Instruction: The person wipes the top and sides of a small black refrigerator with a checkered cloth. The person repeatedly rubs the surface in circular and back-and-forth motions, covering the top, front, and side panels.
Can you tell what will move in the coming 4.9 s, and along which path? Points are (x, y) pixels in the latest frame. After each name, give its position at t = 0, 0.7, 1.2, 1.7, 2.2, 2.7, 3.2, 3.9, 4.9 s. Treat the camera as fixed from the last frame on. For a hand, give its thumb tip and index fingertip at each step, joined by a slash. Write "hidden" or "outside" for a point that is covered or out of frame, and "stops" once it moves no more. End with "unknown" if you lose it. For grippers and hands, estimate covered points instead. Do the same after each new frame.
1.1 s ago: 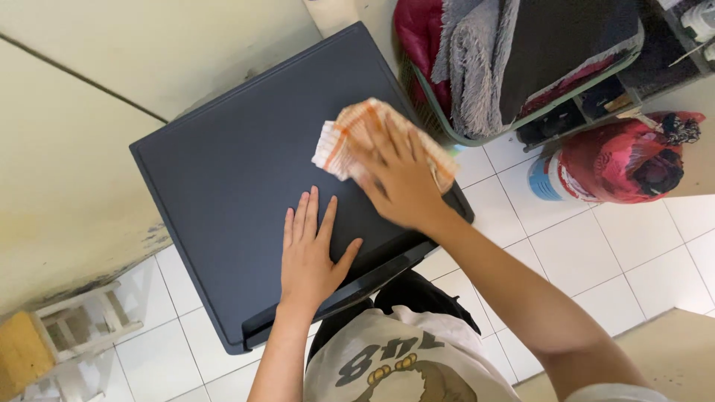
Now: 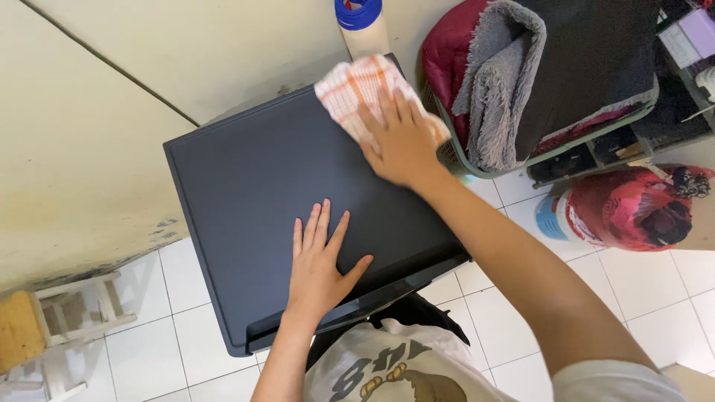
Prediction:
orange and white checkered cloth: (374, 104) (395, 161) (360, 152) (380, 140) (293, 208) (375, 117) (296, 228) (254, 264) (287, 265)
left hand: (370, 257)/(348, 213) (324, 236)/(294, 194) (304, 224)/(281, 187) (312, 225)/(288, 190) (285, 239)/(255, 187) (275, 237)/(267, 189) (251, 232)/(241, 209) (154, 322)/(186, 270) (264, 273)/(254, 246)
right hand: (364, 144)/(360, 105) (382, 182)/(388, 138) (343, 187)/(333, 145) (364, 169)/(360, 127) (295, 252)/(263, 216) (358, 151)/(355, 111) (292, 283)/(268, 246) (256, 295)/(220, 281) (267, 326)/(267, 296)

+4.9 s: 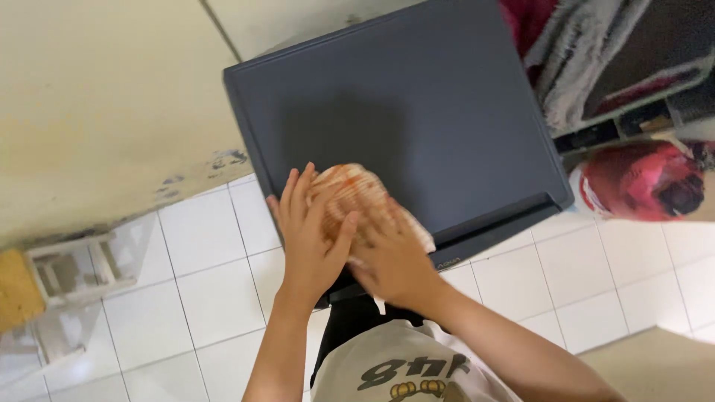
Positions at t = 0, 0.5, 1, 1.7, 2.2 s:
orange and white checkered cloth: (363, 212) (505, 132) (476, 147) (520, 141) (471, 55)
left hand: (357, 214)/(343, 186) (384, 199)/(373, 163) (405, 192)/(381, 154) (447, 135)/(429, 94) (447, 138)/(429, 95)
right hand: (344, 275)/(341, 245) (474, 171)/(484, 129) (459, 192)/(456, 149) (514, 190)/(515, 141) (463, 99)/(459, 50)

